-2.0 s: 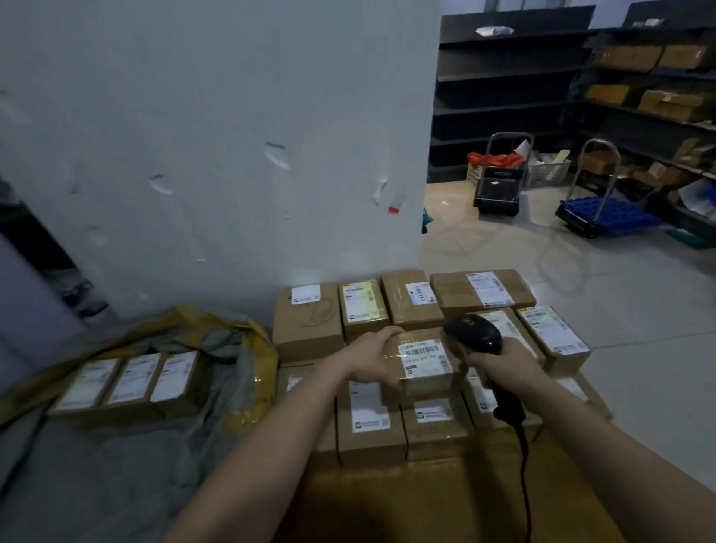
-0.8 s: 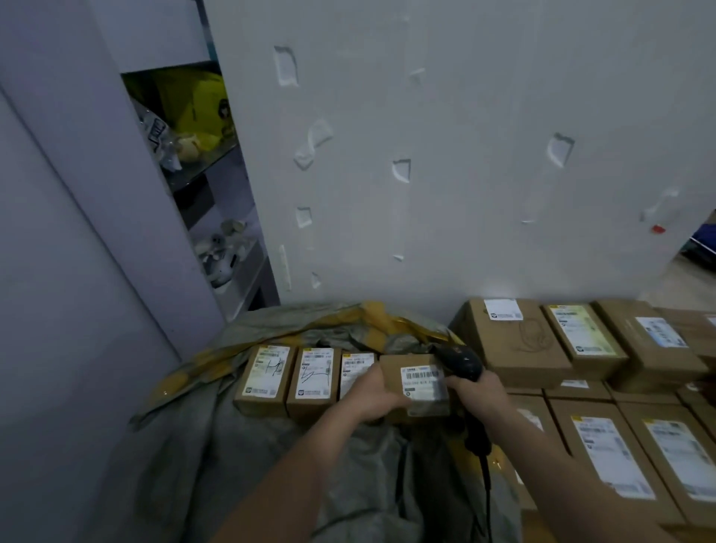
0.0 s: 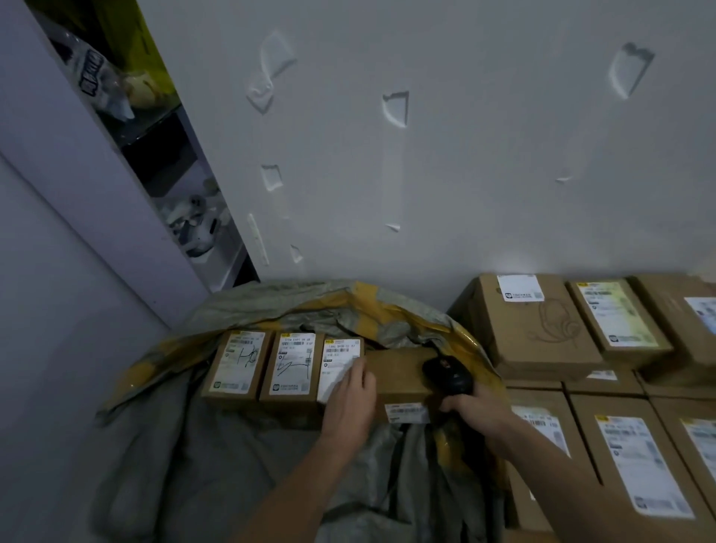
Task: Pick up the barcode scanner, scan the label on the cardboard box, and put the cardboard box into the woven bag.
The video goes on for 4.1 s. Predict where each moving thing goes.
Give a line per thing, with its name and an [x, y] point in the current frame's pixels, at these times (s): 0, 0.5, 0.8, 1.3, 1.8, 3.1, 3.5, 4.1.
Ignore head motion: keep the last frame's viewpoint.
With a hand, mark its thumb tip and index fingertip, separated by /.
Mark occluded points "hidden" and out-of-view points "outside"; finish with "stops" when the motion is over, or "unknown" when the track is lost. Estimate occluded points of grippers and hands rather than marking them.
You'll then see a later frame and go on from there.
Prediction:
black barcode scanner: [450, 378] [459, 382] [468, 396] [537, 402] outside outside outside outside
left hand: [370, 401]/[372, 370] [381, 400]/[397, 365] [406, 410]/[430, 374] [429, 397]/[431, 392] [470, 348]/[465, 309] outside outside outside
right hand: [440, 409]/[444, 392] [445, 410]/[453, 393] [456, 427]/[460, 402] [512, 424]/[516, 419] outside outside outside outside

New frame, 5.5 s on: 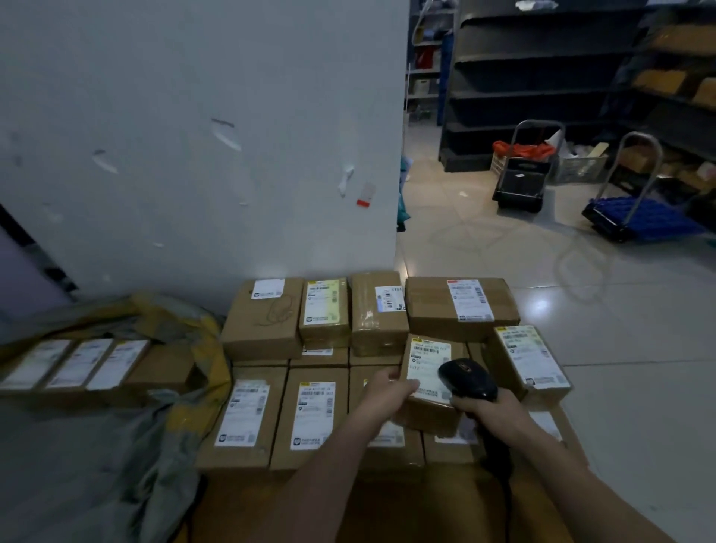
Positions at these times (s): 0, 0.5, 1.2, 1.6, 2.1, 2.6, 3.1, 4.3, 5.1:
black barcode scanner: [470, 383] [356, 353] [189, 316] [87, 325] outside outside outside [147, 316] [279, 319]
small cardboard box with long white label: [431, 382] [329, 367] [175, 343] [93, 346] outside [6, 361] [19, 353] stops
left hand: [422, 381]/[407, 376] [294, 358]/[296, 364] [121, 329]/[138, 329] [33, 336]/[56, 333] outside outside outside [38, 319]/[54, 311] [159, 311]/[169, 303]
right hand: [453, 407]/[460, 406] [329, 371]/[339, 365] [164, 337]/[178, 330] [61, 345]/[81, 336] outside outside outside [133, 353]/[145, 339] [260, 342]/[266, 337]

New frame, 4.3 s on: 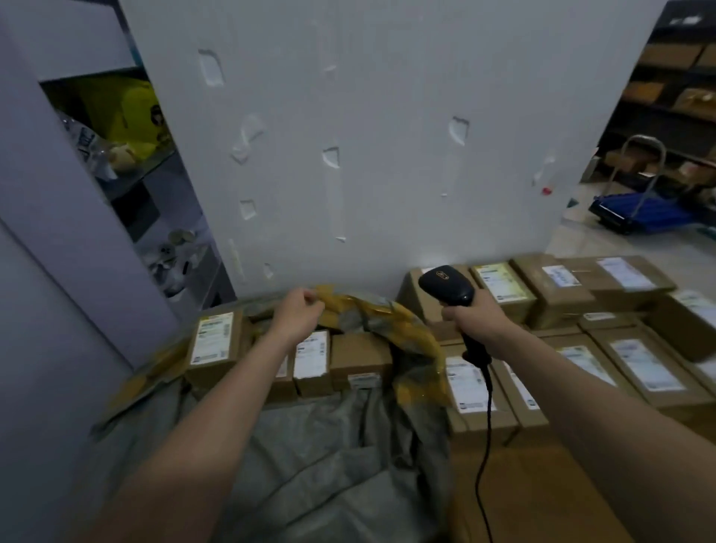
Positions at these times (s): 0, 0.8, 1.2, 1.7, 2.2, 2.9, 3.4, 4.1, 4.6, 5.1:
black barcode scanner: [450, 289] [600, 279] [668, 278] outside outside outside outside outside outside outside
small cardboard box with long white label: [688, 322] [688, 322] [688, 322] [688, 322] [688, 322] [706, 323] [715, 322] outside [714, 319] [704, 304]
left hand: [320, 301]/[317, 296] [425, 289]/[415, 283] [495, 281]/[483, 275] [653, 293]/[650, 298] outside/[710, 299] outside/[709, 325] outside outside outside/[689, 316] [708, 293]/[687, 295]
right hand: [445, 321]/[444, 310] [579, 300]/[583, 296] [645, 299]/[647, 289] outside outside outside outside outside outside outside

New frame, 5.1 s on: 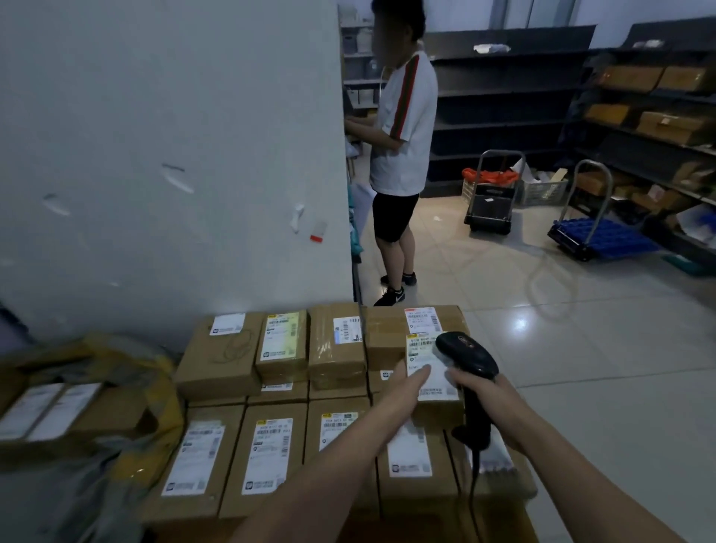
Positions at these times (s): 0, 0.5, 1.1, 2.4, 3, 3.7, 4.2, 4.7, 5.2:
black barcode scanner: [469, 357] [333, 369] [142, 393] outside outside [42, 345] [105, 354] [232, 360] [312, 370]
small cardboard box with long white label: [434, 377] [306, 383] [136, 416] outside outside outside stops
left hand: [429, 366]/[428, 364] [281, 379]/[294, 365] [98, 403]/[119, 399] outside outside outside [13, 361]/[34, 342] [105, 382]/[117, 369] [171, 380]/[180, 370]
right hand: [444, 376]/[445, 368] [303, 389]/[316, 386] [104, 421]/[130, 412] outside outside [22, 370]/[36, 365] [83, 380]/[101, 370] [208, 385]/[226, 372] [285, 397]/[303, 387]

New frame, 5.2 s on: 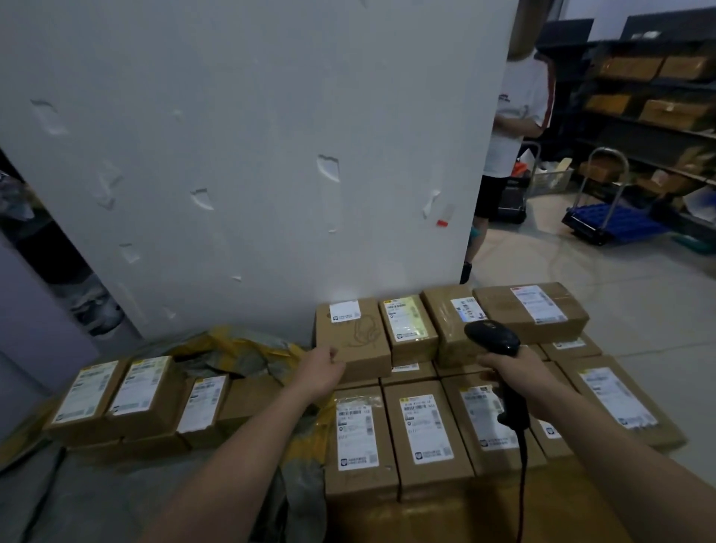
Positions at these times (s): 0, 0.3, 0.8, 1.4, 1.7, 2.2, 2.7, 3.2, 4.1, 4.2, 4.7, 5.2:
black barcode scanner: [496, 340] [490, 338] [460, 314] [427, 302] [425, 299] [428, 300] [426, 322] [447, 300] [207, 347] [200, 354] [196, 366] [205, 368]
small cardboard box with yellowish label: [408, 326] [408, 326] [409, 324] [408, 327] [406, 320] [411, 328] [409, 325] [405, 322] [181, 368] [175, 375] [177, 382] [175, 387]
left hand: [342, 361]/[339, 352] [376, 337]/[372, 338] [413, 322]/[384, 300] [421, 349]/[375, 307] [420, 347]/[376, 305] [422, 348]/[382, 307] [412, 318]/[402, 313] [387, 321]/[383, 296] [164, 358]/[163, 369] [157, 366]/[155, 375] [160, 385]/[160, 377] [154, 381]/[156, 371]
right hand: [476, 365]/[483, 357] [473, 363]/[478, 350] [449, 335]/[451, 331] [416, 320]/[419, 318] [415, 318]/[417, 316] [425, 320]/[428, 322] [409, 332]/[419, 340] [430, 318]/[433, 310] [191, 365]/[198, 358] [181, 373]/[191, 365] [180, 387]/[190, 376] [188, 392]/[198, 384]

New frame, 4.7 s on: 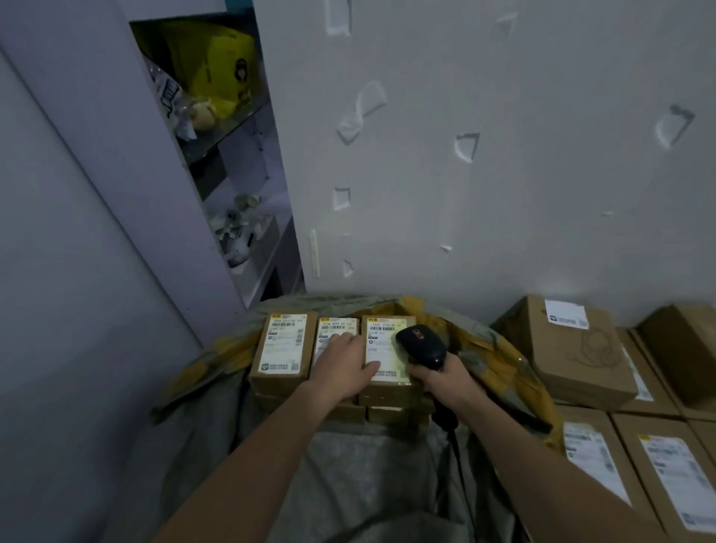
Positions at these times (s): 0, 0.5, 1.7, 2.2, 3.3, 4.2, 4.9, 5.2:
black barcode scanner: [423, 348] [437, 354] [686, 418] [668, 456] [680, 485] outside outside outside
larger taped cardboard box with white label: [596, 468] [596, 468] [592, 472] [591, 482] [601, 483] [654, 444] [615, 458] [643, 491]
left hand: [379, 359]/[369, 348] [371, 353]/[367, 341] [612, 512]/[568, 447] [610, 537]/[559, 448] [615, 536]/[567, 485] [653, 452]/[596, 432] [589, 447]/[559, 419] [611, 479]/[569, 441]
right hand: [406, 369]/[414, 357] [422, 379]/[425, 370] [673, 445]/[664, 436] [656, 482]/[651, 476] [672, 508]/[685, 526] outside/[715, 449] [714, 504]/[705, 485] outside

